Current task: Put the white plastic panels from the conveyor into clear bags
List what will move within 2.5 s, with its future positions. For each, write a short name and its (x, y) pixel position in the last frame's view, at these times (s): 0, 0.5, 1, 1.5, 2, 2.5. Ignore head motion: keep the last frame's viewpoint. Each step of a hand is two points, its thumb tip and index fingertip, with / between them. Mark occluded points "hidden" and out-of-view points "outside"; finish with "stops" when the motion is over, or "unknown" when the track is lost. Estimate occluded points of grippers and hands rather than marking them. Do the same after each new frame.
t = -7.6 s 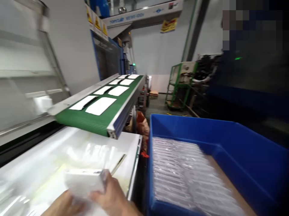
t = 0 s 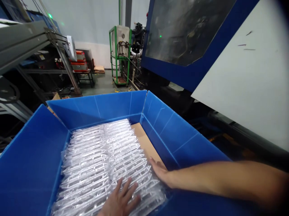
bagged white panels: (140, 195) (108, 212) hidden hidden hidden hidden
left hand: (131, 209)/(141, 197) outside/(87, 197) unknown

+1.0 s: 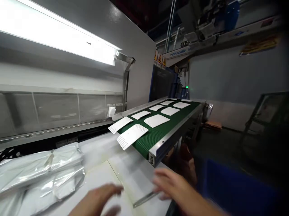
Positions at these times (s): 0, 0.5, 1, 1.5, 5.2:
narrow white plastic panel: (120, 125) (118, 122) (58, 165) hidden hidden
wide white plastic panel: (132, 136) (128, 134) (86, 164) hidden outside
left hand: (114, 186)/(119, 171) (116, 134)/(118, 123) (59, 162)/(79, 156) outside (68, 181)/(67, 186)
right hand: (149, 167)/(149, 165) (125, 137)/(129, 137) (91, 174)/(110, 159) unknown

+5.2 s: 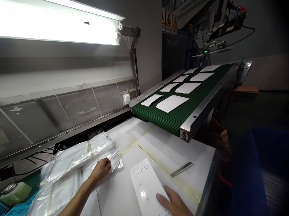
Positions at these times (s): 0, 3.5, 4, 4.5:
wide white plastic panel: (148, 189) (140, 203) outside outside
clear plastic bag: (108, 165) (140, 196) outside outside
left hand: (110, 163)/(111, 167) outside/(119, 204) outside (114, 161)/(116, 152)
right hand: (160, 189)/(159, 186) outside/(141, 205) unknown

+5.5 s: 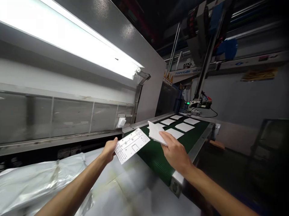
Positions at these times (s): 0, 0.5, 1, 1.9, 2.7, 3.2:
narrow white plastic panel: (132, 145) hidden hidden outside hidden hidden
wide white plastic panel: (157, 132) outside outside outside outside outside
clear plastic bag: hidden hidden hidden hidden outside (63, 211)
left hand: (119, 136)/(123, 143) outside outside outside (85, 210)/outside (87, 201)/(81, 205)

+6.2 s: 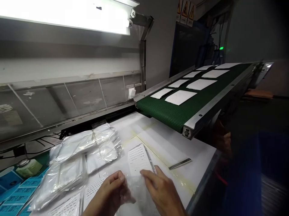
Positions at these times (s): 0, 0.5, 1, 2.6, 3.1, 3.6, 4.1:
wide white plastic panel: (141, 168) (142, 174) (143, 180) (143, 173) (133, 171) hidden hidden
clear plastic bag: (138, 192) (144, 182) (142, 176) (143, 171) (133, 170) hidden hidden
clear plastic bag: hidden (131, 133) (131, 133) (131, 133) (132, 132) (137, 135) (138, 155)
left hand: (126, 176)/(121, 185) (136, 157)/(141, 160) (127, 160)/(131, 156) (139, 187)/(141, 175) (140, 137)/(141, 136) (142, 137)/(144, 138) (139, 162)/(141, 157)

